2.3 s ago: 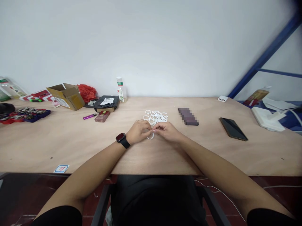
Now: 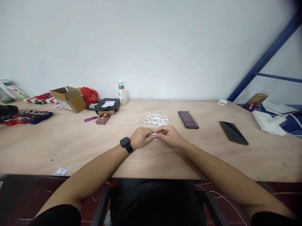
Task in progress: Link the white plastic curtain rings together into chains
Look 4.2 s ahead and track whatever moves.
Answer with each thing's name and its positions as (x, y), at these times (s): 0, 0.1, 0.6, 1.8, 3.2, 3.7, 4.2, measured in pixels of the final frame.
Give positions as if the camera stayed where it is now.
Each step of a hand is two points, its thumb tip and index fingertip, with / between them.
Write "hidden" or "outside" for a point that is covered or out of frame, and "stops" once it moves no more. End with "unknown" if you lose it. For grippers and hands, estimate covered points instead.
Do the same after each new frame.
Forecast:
white plastic curtain ring: (155, 136) (154, 137) (155, 137) (151, 147) stops
white plastic curtain ring: hidden hidden hidden (163, 137) (152, 137) (149, 141) (149, 144)
left hand: (158, 136)/(153, 137) (157, 136)/(152, 139) (158, 138)/(152, 141) (155, 138)/(153, 137) (150, 138)/(151, 140) (148, 140)/(153, 139) (145, 131)/(147, 130)
right hand: (155, 134)/(154, 132) (155, 135)/(154, 133) (159, 136)/(156, 137) (164, 135)/(161, 136) (152, 140)/(152, 141) (163, 129)/(161, 127) (162, 131)/(159, 129)

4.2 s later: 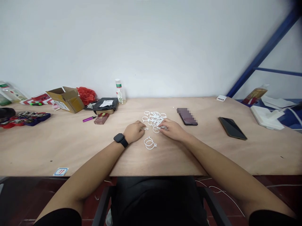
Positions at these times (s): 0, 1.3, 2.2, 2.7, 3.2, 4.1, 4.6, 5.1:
white plastic curtain ring: (163, 128) (154, 133) (150, 141) (150, 143) (150, 143) (150, 143) hidden hidden
white plastic curtain ring: hidden hidden (157, 129) (155, 129) (153, 130) (152, 132) (151, 133) (151, 135)
left hand: (144, 130)/(146, 129) (153, 133)/(153, 134) (153, 139)/(149, 139) (152, 136)/(152, 134) (149, 128)/(151, 128) (150, 131)/(151, 132) (148, 133)/(149, 133) (146, 132)/(149, 134)
right hand: (161, 129)/(158, 127) (159, 134)/(154, 133) (163, 130)/(155, 127) (160, 132)/(157, 133) (158, 131)/(154, 133) (154, 134)/(154, 135) (154, 136)/(152, 138) (153, 137)/(152, 140)

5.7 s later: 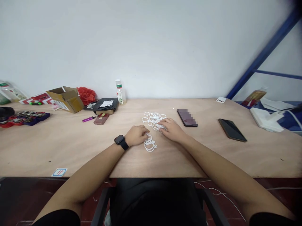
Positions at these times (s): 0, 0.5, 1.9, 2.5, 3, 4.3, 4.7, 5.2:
white plastic curtain ring: (162, 127) (163, 128) (150, 136) (147, 141) (147, 141) hidden hidden hidden
white plastic curtain ring: hidden hidden hidden (163, 130) (162, 134) (154, 134) (155, 135) (148, 139)
left hand: (147, 135)/(150, 133) (152, 134)/(150, 135) (146, 134)/(150, 135) (145, 133)/(149, 133) (148, 133)/(151, 132) (155, 136)/(151, 137) (156, 138)/(152, 139) (152, 133)/(144, 137)
right hand: (160, 128)/(157, 124) (163, 124)/(160, 123) (152, 137)/(150, 137) (161, 129)/(159, 127) (162, 136)/(158, 134) (158, 134)/(154, 134) (160, 133)/(155, 135) (163, 128)/(161, 126)

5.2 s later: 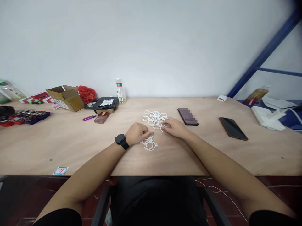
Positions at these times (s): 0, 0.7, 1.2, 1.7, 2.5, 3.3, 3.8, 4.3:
white plastic curtain ring: (164, 128) (155, 133) (155, 134) (156, 134) (148, 135) hidden hidden hidden
white plastic curtain ring: hidden hidden hidden hidden (166, 119) (154, 131) (156, 134) (150, 134)
left hand: (152, 132)/(144, 136) (155, 132)/(153, 134) (156, 133)/(153, 135) (157, 136)/(155, 135) (154, 134)/(152, 132) (156, 133)/(151, 134) (158, 138)/(155, 137) (154, 134)/(150, 134)
right hand: (163, 127)/(162, 125) (157, 130)/(153, 127) (158, 131)/(154, 131) (161, 131)/(155, 131) (168, 122)/(163, 116) (157, 132)/(154, 130) (160, 134)/(157, 136) (165, 126)/(159, 121)

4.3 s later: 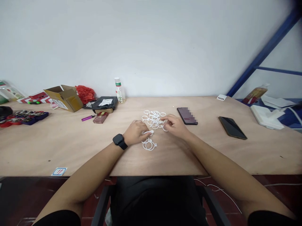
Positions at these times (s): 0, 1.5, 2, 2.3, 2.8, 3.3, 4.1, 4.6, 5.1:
white plastic curtain ring: (166, 127) (153, 133) (150, 133) (150, 133) (148, 134) hidden hidden hidden hidden
white plastic curtain ring: hidden hidden hidden hidden (159, 124) (157, 126) (152, 127) (153, 129) (151, 130)
left hand: (153, 134)/(150, 134) (151, 132)/(153, 132) (148, 133)/(151, 133) (147, 131)/(150, 133) (146, 130)/(151, 127) (146, 126)/(148, 127) (151, 129)/(153, 126) (150, 129)/(152, 127) (148, 129)/(150, 129)
right hand: (165, 125)/(159, 121) (154, 132)/(153, 133) (152, 134)/(150, 134) (153, 133)/(150, 135) (160, 125)/(157, 122) (159, 129)/(154, 126) (157, 127)/(155, 127) (157, 128)/(155, 128) (156, 130)/(153, 130)

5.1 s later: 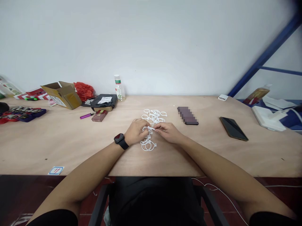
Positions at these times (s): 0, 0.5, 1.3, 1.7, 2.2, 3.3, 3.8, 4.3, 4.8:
white plastic curtain ring: (151, 129) (150, 131) (148, 136) hidden hidden hidden hidden hidden hidden
white plastic curtain ring: hidden hidden (156, 126) (154, 126) (151, 128) (148, 130) hidden hidden hidden
white plastic curtain ring: hidden hidden hidden hidden hidden (160, 126) (159, 122) (152, 132) (154, 132)
left hand: (148, 129)/(150, 129) (146, 129)/(149, 130) (150, 129)/(153, 129) (150, 129)/(153, 125) (149, 127)/(151, 125) (144, 130)/(148, 129) (150, 128)/(150, 127) (153, 130)/(150, 131) (156, 134)/(152, 135)
right hand: (155, 130)/(153, 130) (154, 131)/(152, 132) (161, 125)/(157, 123) (159, 124)/(155, 121) (156, 128)/(152, 127) (160, 128)/(156, 125) (162, 122)/(157, 117) (155, 131)/(152, 128) (157, 132)/(155, 133)

